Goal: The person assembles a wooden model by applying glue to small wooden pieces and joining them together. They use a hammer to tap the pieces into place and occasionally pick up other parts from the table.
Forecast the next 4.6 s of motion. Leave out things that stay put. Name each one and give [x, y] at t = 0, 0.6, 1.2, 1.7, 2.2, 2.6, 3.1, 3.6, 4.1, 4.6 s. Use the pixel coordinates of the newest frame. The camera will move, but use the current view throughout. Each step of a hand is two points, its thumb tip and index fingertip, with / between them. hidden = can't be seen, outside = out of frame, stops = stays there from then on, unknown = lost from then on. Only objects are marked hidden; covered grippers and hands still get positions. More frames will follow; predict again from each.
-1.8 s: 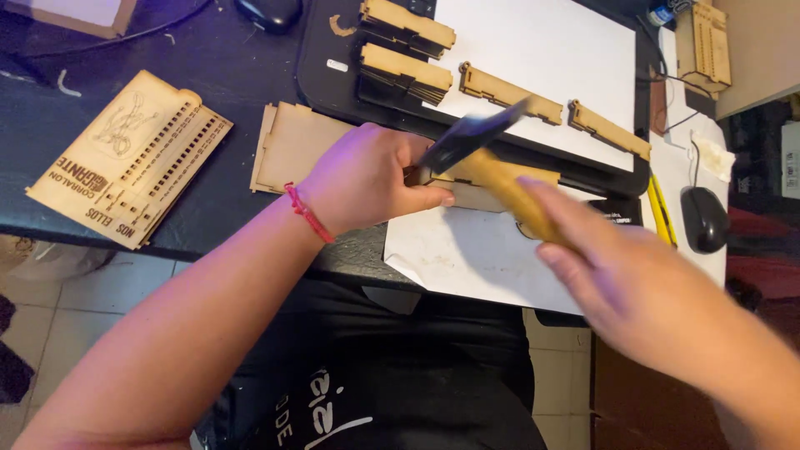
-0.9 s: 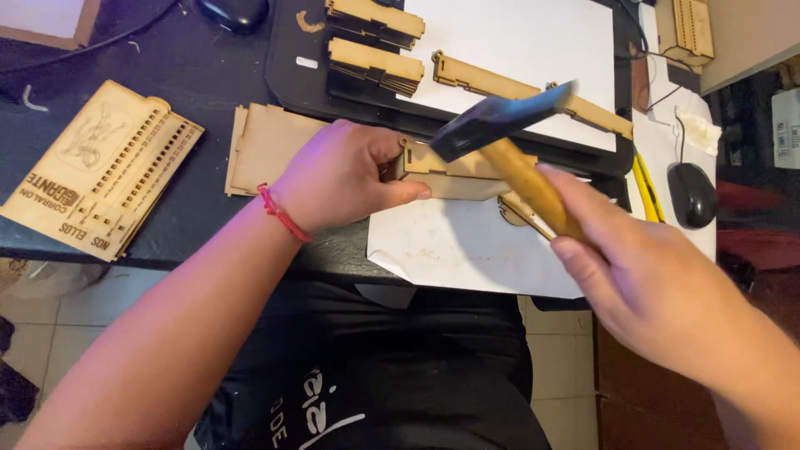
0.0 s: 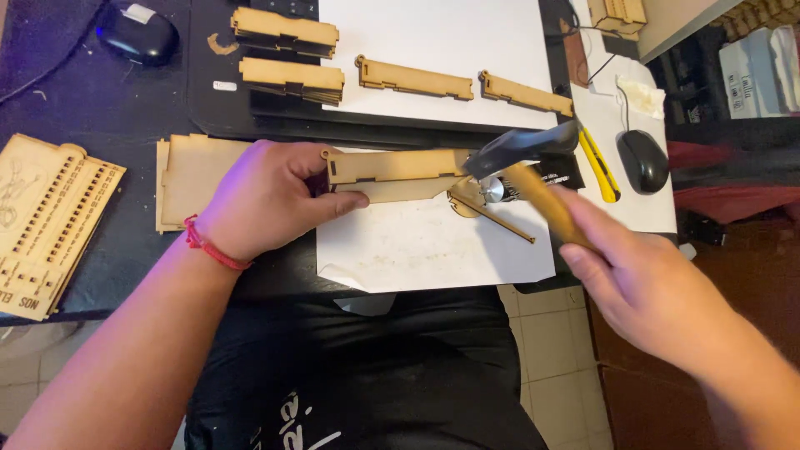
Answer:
hammer with wooden handle and red end: [558, 215] [664, 261] [635, 247] stops
partly assembled wooden box: [395, 174] [379, 176] [404, 179] [405, 175] [388, 178] [390, 181] [349, 188] [354, 188] [346, 195] [344, 194]
left hand: [360, 201]/[317, 200] [351, 211]/[343, 107] [385, 191]/[394, 183] [387, 185]/[389, 182] [354, 197]/[344, 106] [348, 202]/[344, 158] [350, 211]/[327, 195] [357, 210]/[311, 204] [356, 209]/[300, 211] [357, 208]/[302, 207]
right hand: [572, 255]/[554, 190] [661, 276]/[664, 241] [620, 241]/[619, 212] [432, 182]/[456, 174] [431, 185]/[455, 166] [419, 203]/[429, 138] [327, 155]/[363, 178] [316, 128]/[379, 172] [278, 122]/[358, 175] [297, 115]/[360, 163]

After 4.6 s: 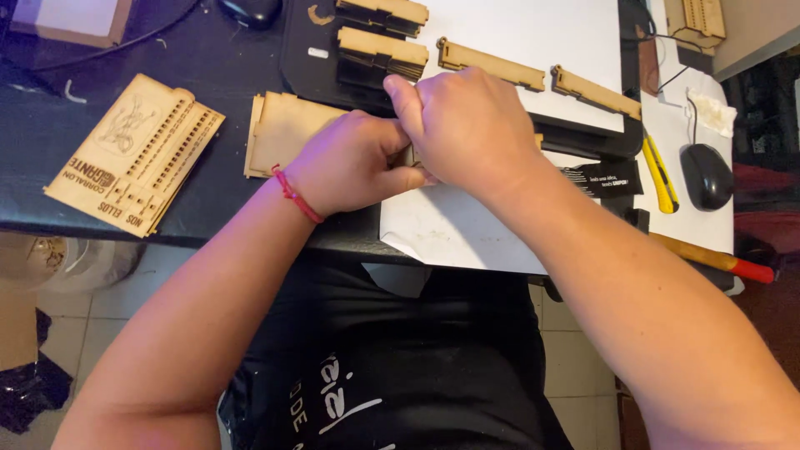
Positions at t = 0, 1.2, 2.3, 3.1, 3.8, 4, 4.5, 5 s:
partly assembled wooden box: [420, 162] [427, 174] [446, 166] [418, 163] [429, 197] [439, 197] [448, 208] [448, 208]
left hand: [428, 178]/[378, 170] [420, 175]/[384, 171] [429, 179]/[386, 174] [427, 186]/[374, 173] [410, 211]/[423, 186] [406, 216]/[425, 201] [437, 229]/[476, 211] outside/[701, 370]
right hand: [394, 80]/[439, 135] [396, 80]/[439, 132] [389, 95]/[439, 139] [390, 102]/[431, 136] [434, 123]/[445, 170] [468, 195]/[474, 217] [587, 168]/[543, 202] [483, 266]/[419, 250]

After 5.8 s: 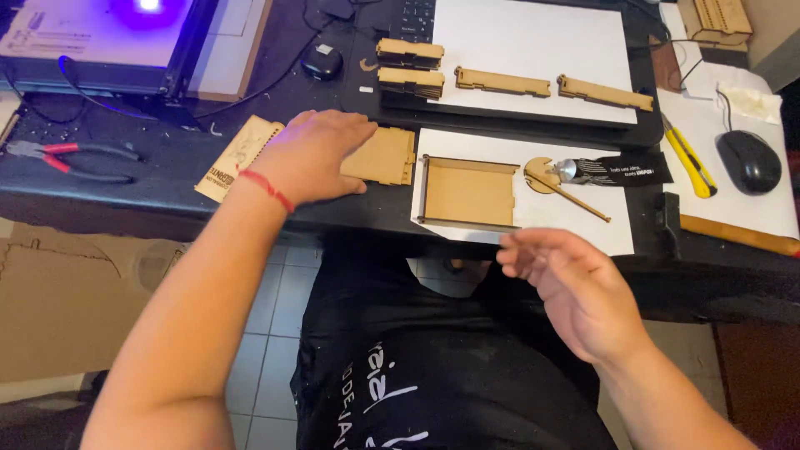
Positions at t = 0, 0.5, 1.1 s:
left hand: [362, 191]/[375, 126] [246, 166]/[237, 142] [265, 188]/[230, 149]
right hand: [550, 255]/[520, 238] [577, 285]/[555, 270] [570, 296]/[546, 280]

